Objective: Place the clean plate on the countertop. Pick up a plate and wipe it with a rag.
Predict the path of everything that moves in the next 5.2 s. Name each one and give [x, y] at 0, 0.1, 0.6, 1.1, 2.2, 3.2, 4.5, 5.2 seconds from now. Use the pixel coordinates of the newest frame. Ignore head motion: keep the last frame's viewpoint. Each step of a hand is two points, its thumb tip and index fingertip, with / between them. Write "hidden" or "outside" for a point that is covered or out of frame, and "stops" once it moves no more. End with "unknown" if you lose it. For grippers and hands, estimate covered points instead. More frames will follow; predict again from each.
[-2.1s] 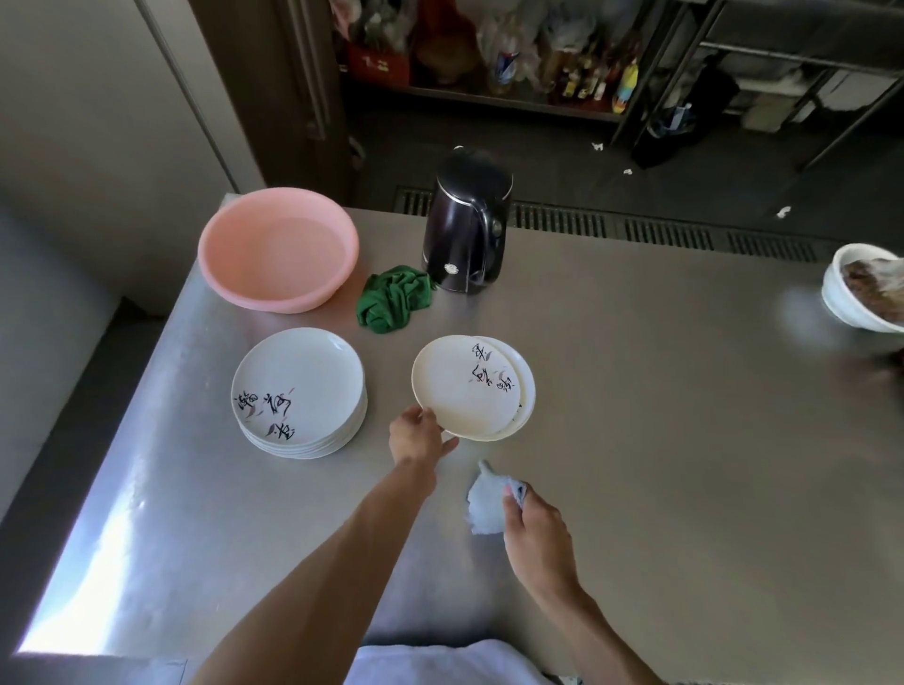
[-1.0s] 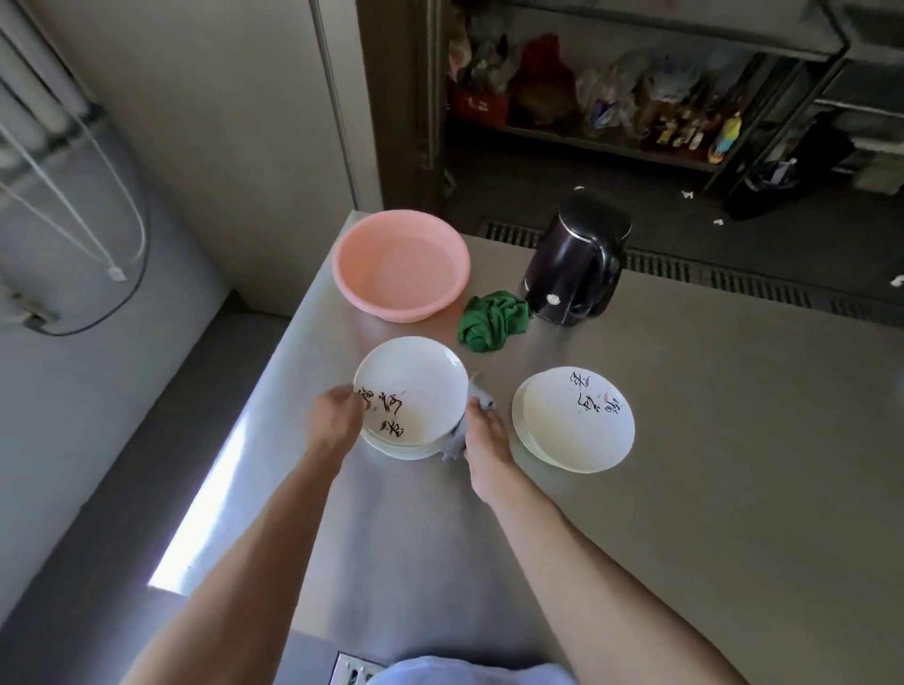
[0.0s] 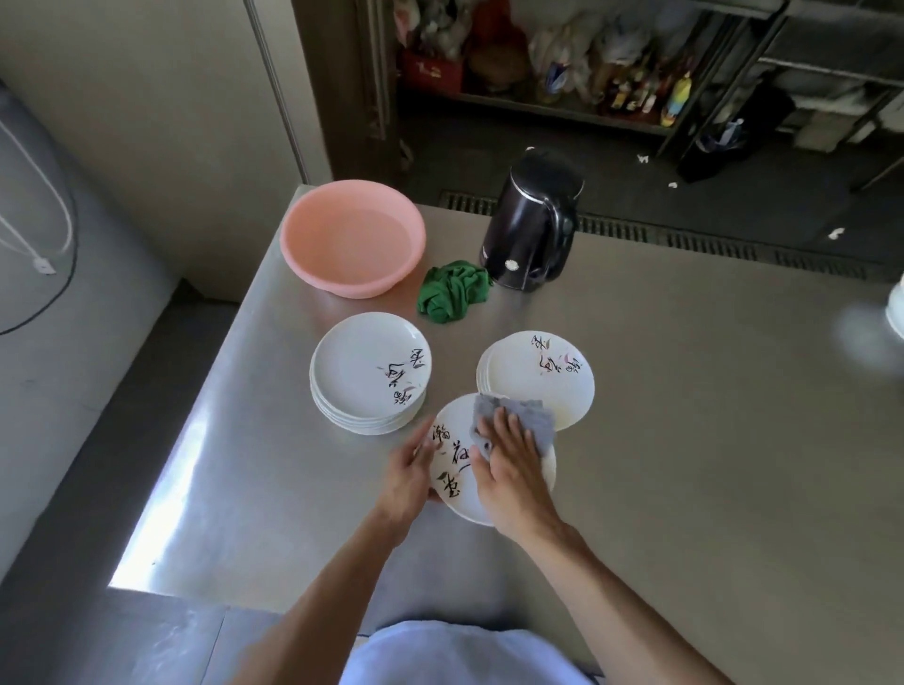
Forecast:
blue-gray rag: [514, 424] [522, 457] [546, 494] [542, 494] [512, 490] [535, 493] [495, 480] [518, 481]
white plate with calligraphy: [492, 459] [511, 489] [524, 514] [523, 531] [520, 518] [523, 536] [512, 535] [495, 512]
left hand: [429, 439]/[444, 414] [454, 465]/[471, 444] [476, 491]/[486, 465] [471, 508]/[481, 482] [491, 533]/[473, 514] [481, 537]/[500, 502] [481, 509]/[470, 512] [460, 499]/[455, 500]
right hand: [478, 444]/[487, 409] [483, 486]/[490, 445] [503, 513]/[517, 475] [505, 507]/[518, 475] [490, 512]/[491, 481] [510, 505]/[517, 481] [484, 506]/[481, 477] [498, 510]/[499, 479]

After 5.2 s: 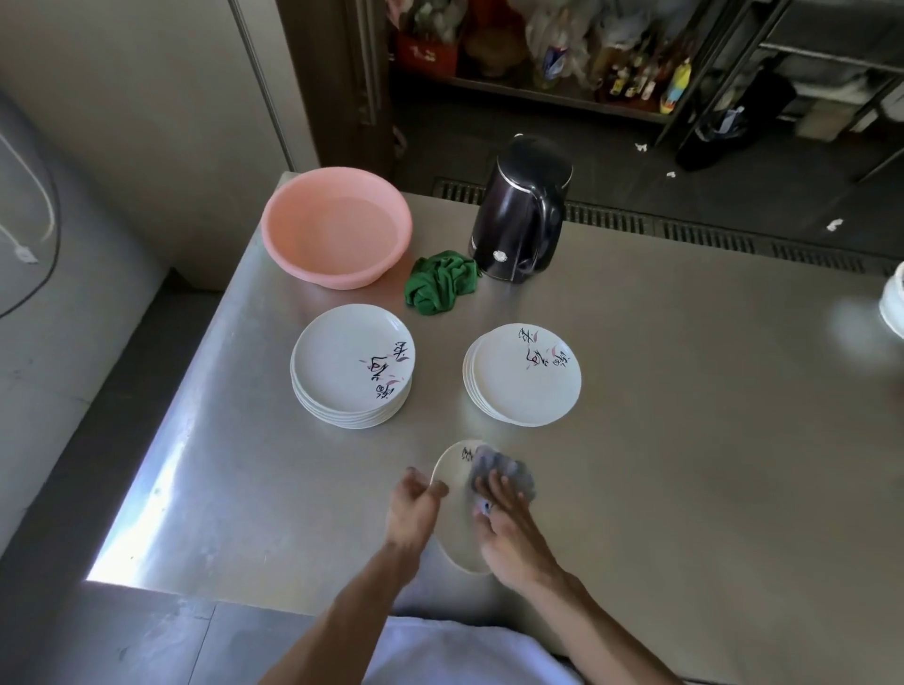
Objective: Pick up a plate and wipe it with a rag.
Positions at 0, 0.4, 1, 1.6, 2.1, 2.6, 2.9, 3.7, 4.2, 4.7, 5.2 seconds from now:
blue-gray rag: [501, 475] [503, 485] [516, 456] [500, 467] [482, 473] [466, 470] [485, 458] [471, 471] [471, 481] [498, 467] [488, 449]
white plate with calligraphy: [477, 506] [455, 499] [468, 465] [476, 507] [481, 516] [486, 516] [475, 515] [472, 533] [479, 534] [477, 529] [474, 505]
left hand: [441, 493]/[435, 494] [411, 492]/[429, 460] [419, 472]/[433, 475] [437, 487]/[439, 500] [446, 492]/[466, 489] [457, 501]/[474, 495] [459, 511]/[462, 499] [465, 509]/[473, 495] [465, 513]/[474, 510] [458, 514]/[469, 504] [455, 504]/[457, 491]
right hand: [480, 503]/[482, 473] [479, 514]/[481, 485] [485, 465]/[494, 463] [477, 482]/[488, 451] [455, 495]/[465, 458] [454, 498]/[442, 465] [475, 472]/[472, 445] [465, 490]/[468, 456] [467, 503]/[465, 464] [486, 487]/[496, 457] [481, 475]/[485, 450]

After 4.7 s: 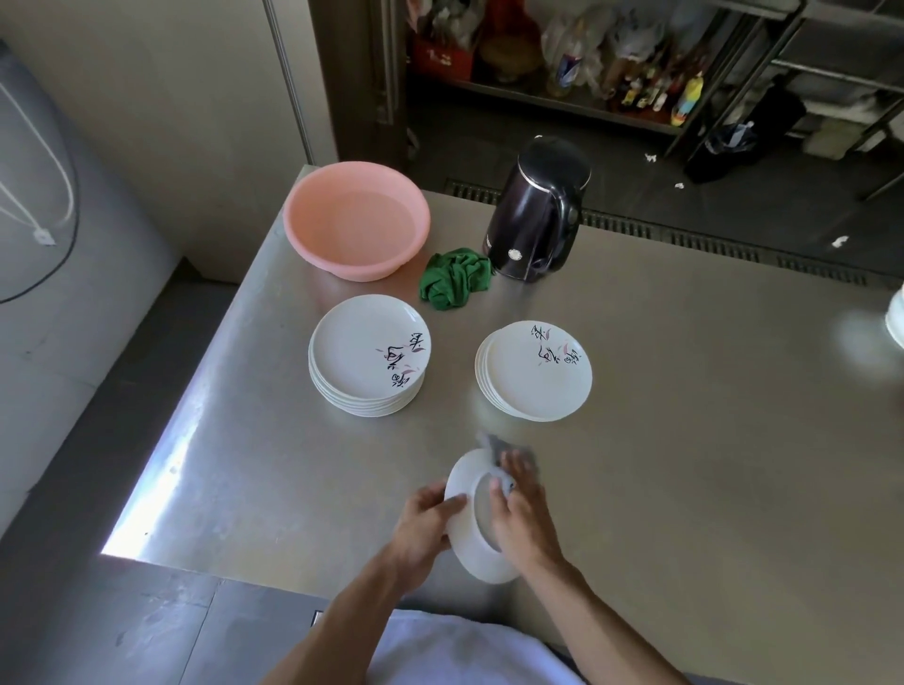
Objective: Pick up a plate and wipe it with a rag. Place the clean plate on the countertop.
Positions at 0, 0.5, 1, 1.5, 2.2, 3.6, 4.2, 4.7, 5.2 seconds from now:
blue-gray rag: [508, 459] [499, 441] [508, 475] [529, 458] [488, 441] [539, 471] [431, 377] [429, 386] [486, 416]
white plate with calligraphy: [490, 516] [486, 494] [470, 492] [489, 466] [508, 451] [540, 369] stops
white plate with calligraphy: [371, 347] [371, 347] [371, 347] [371, 347] [371, 347] [371, 347] [373, 349] [375, 349] [478, 469]
left hand: [470, 501]/[481, 492] [467, 493]/[469, 480] [441, 471]/[457, 465] [445, 447]/[443, 450] [451, 431]/[475, 443] [511, 412]/[520, 406] [327, 351]/[326, 352] [312, 337]/[335, 343] [417, 423]/[440, 422]
right hand: [496, 477]/[506, 450] [492, 465]/[496, 442] [496, 509]/[502, 471] [530, 469]/[516, 446] [473, 486]/[467, 445] [557, 451]/[545, 461] [430, 353]/[413, 358] [432, 365]/[415, 360] [454, 447]/[465, 412]

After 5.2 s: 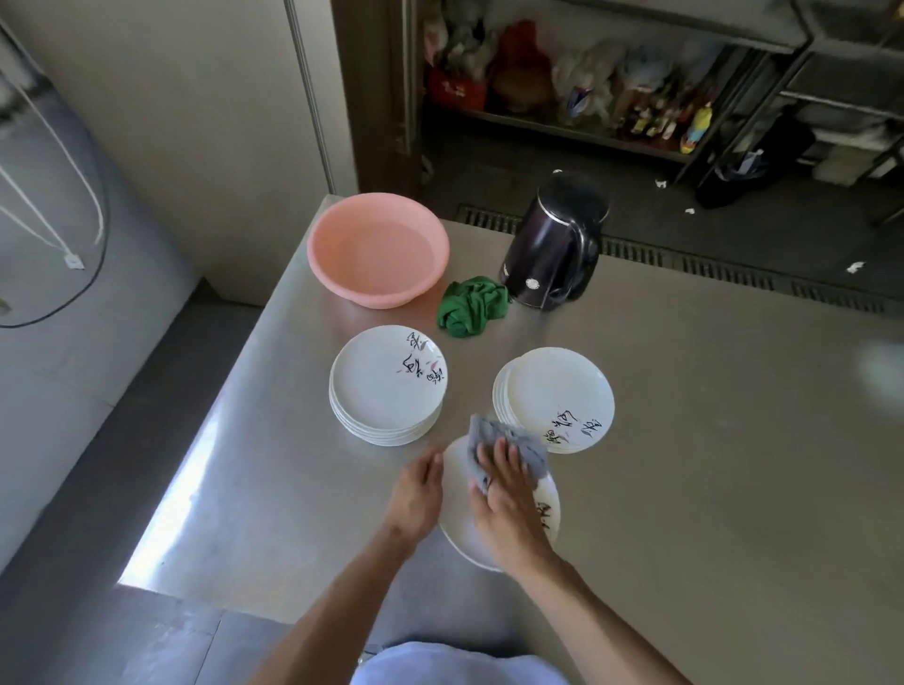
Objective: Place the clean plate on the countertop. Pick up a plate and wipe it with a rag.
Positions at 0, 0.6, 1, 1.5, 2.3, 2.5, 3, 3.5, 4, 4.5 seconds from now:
blue-gray rag: [507, 449] [542, 523] [526, 539] [542, 525] [554, 505] [499, 503] [507, 497] [543, 497] [521, 502] [491, 503]
white plate with calligraphy: [499, 503] [518, 557] [506, 546] [525, 566] [525, 542] [526, 544] [523, 543] [512, 528] [524, 551] [521, 546]
left hand: [438, 455]/[460, 455] [463, 516]/[485, 514] [461, 530]/[476, 513] [470, 541]/[491, 519] [499, 567]/[501, 513] [506, 563]/[511, 516] [474, 545]/[470, 525] [478, 552]/[485, 517] [491, 549]/[508, 523] [495, 549]/[482, 532]
right hand: [475, 481]/[485, 444] [501, 548]/[523, 508] [505, 594]/[507, 546] [504, 544]/[519, 509] [518, 515]/[531, 492] [488, 535]/[488, 497] [504, 510]/[504, 489] [513, 512]/[525, 492] [493, 535]/[496, 497] [490, 529]/[485, 498]

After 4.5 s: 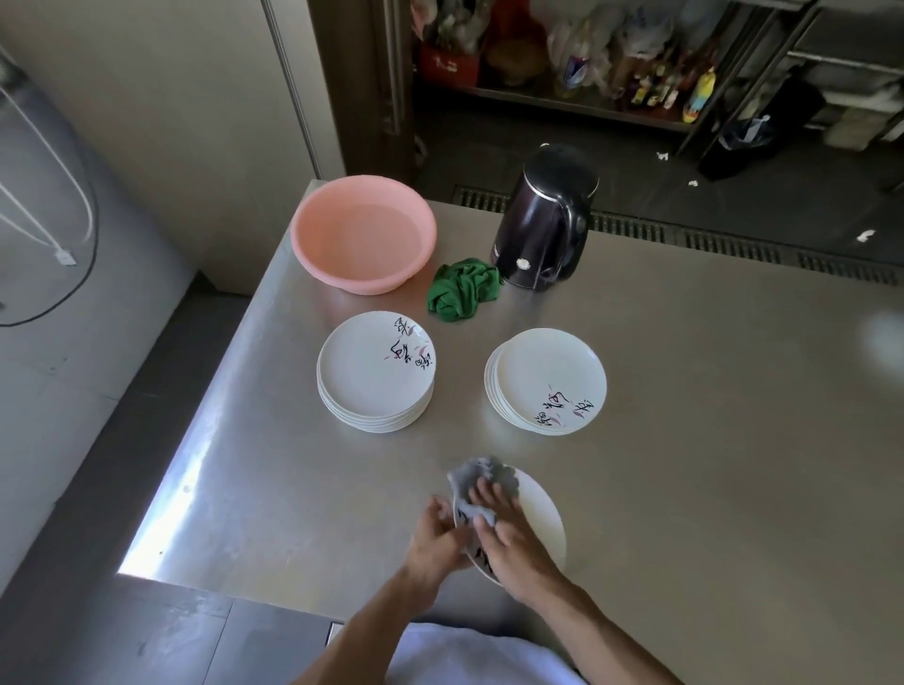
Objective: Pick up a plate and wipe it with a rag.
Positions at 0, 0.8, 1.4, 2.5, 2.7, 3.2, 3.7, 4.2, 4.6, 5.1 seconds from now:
blue-gray rag: [482, 486] [519, 488] [485, 477] [575, 472] [551, 477] [525, 490] [510, 468] [490, 475] [506, 474] [500, 489]
white plate with calligraphy: [510, 527] [505, 534] [498, 529] [498, 515] [492, 519] [490, 531] [495, 528] [501, 526] [503, 529] [502, 534]
left hand: [483, 531]/[470, 514] [460, 537]/[461, 505] [462, 519]/[452, 513] [451, 489]/[448, 514] [453, 494]/[446, 515] [455, 506]/[466, 500] [476, 508]/[482, 503] [478, 514]/[488, 491] [487, 525]/[482, 500] [483, 529]/[493, 506]
right hand: [480, 512]/[476, 481] [499, 515]/[504, 484] [475, 511]/[478, 475] [576, 471]/[560, 474] [518, 486]/[533, 461] [503, 510]/[520, 478] [494, 490]/[503, 456] [473, 504]/[480, 460] [489, 508]/[498, 465] [476, 523]/[472, 478]

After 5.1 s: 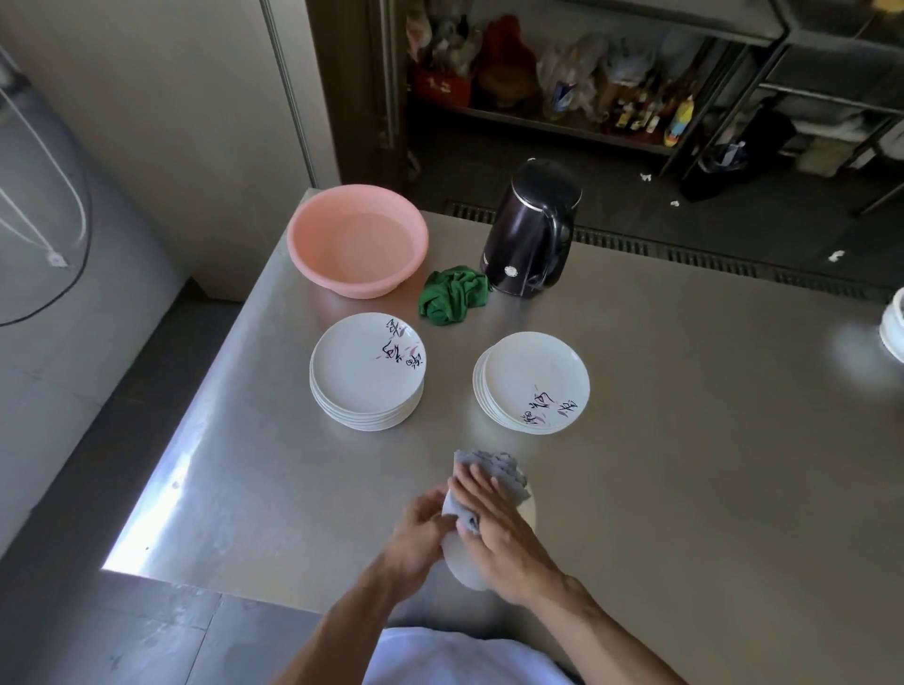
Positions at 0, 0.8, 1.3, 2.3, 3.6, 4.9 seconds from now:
blue-gray rag: [487, 483] [468, 474] [504, 463] [477, 469] [540, 465] [499, 447]
white plate with calligraphy: [489, 525] [470, 526] [474, 509] [497, 519] [481, 504] [468, 403]
left hand: [470, 520]/[481, 499] [456, 515]/[471, 492] [463, 514]/[466, 491] [479, 506]/[483, 494] [438, 467]/[448, 472] [412, 408]/[424, 403]
right hand: [464, 516]/[460, 472] [466, 502]/[461, 466] [496, 481]/[495, 458] [468, 489]/[460, 454] [530, 464]/[523, 466] [510, 497]/[496, 467]

